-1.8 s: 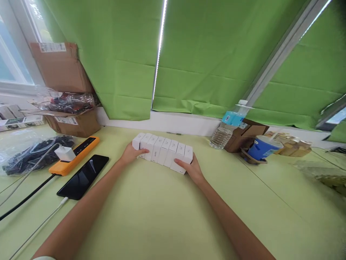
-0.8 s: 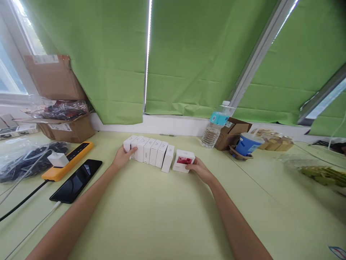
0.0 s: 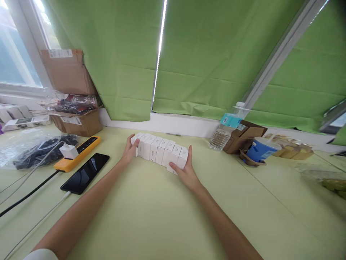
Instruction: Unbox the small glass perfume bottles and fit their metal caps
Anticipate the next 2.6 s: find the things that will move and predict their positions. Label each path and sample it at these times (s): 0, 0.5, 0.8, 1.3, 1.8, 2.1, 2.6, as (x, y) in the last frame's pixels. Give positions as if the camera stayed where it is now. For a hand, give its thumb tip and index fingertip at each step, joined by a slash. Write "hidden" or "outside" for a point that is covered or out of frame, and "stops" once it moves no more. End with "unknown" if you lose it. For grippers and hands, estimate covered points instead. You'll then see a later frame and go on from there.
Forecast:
white perfume box with red picture: (186, 162) (182, 161) (181, 159) (182, 157) (182, 156) (183, 156) (185, 149)
left hand: (137, 139)/(136, 135) (134, 133)/(138, 131) (138, 134)/(141, 133) (138, 135)/(140, 135) (142, 144)/(132, 136) (145, 146)/(132, 139) (149, 148)/(139, 135)

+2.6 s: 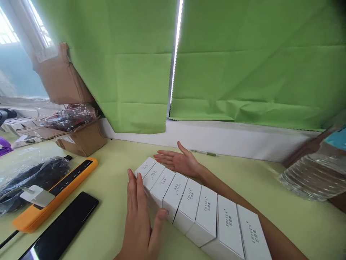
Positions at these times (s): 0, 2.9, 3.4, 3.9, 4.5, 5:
white perfume box with red picture: (253, 235) hidden outside outside outside outside
row of small white perfume boxes: (183, 202) hidden (178, 196) (179, 199) outside outside

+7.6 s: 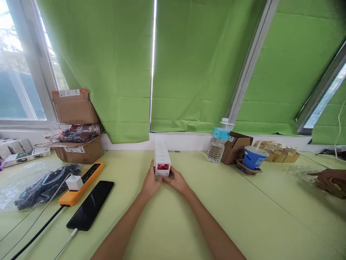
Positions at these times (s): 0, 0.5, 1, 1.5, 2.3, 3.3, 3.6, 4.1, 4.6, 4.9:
left hand: (162, 177)/(153, 161) (159, 177)/(161, 163) (164, 177)/(160, 163) (163, 176)/(160, 169) (140, 174)/(135, 162) (151, 179)/(152, 166) (149, 179)/(147, 168) (137, 176)/(126, 165) (143, 173)/(133, 160) (152, 180)/(152, 170)
right hand: (164, 179)/(164, 166) (169, 171)/(169, 162) (168, 171)/(169, 167) (166, 171)/(169, 162) (164, 173)/(168, 162) stops

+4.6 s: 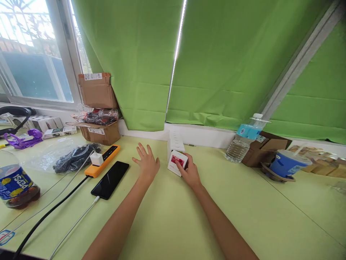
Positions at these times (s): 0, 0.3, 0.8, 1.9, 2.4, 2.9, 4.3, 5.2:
white perfume box with red picture: (177, 163) (177, 164) (176, 163) (176, 164) (175, 164) (175, 166) (174, 168) (173, 169)
left hand: (157, 160)/(149, 147) (165, 168)/(166, 159) (174, 171)/(171, 155) (172, 171)/(172, 163) (176, 172)/(173, 159) (179, 176)/(171, 156) (170, 165)/(171, 159) (170, 167)/(170, 161)
right hand: (178, 163)/(183, 154) (178, 163)/(183, 155) (179, 165)/(180, 160) (174, 167)/(174, 161) (177, 168)/(175, 159) (177, 172)/(173, 157) (168, 177)/(172, 160) (168, 179)/(170, 161)

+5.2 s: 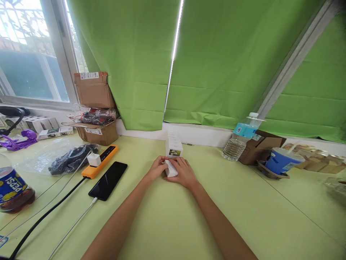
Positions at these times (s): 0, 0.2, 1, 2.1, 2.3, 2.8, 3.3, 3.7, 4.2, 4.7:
left hand: (168, 167)/(168, 160) (168, 166)/(168, 160) (167, 166)/(167, 161) (169, 165)/(168, 164) (169, 164)/(168, 164) (169, 164)/(166, 164) (168, 162)/(168, 163) (167, 166)/(169, 163) (168, 170)/(172, 168) (166, 169)/(165, 157)
right hand: (166, 178)/(168, 161) (166, 178)/(168, 160) (166, 178)/(167, 160) (170, 171)/(173, 157) stops

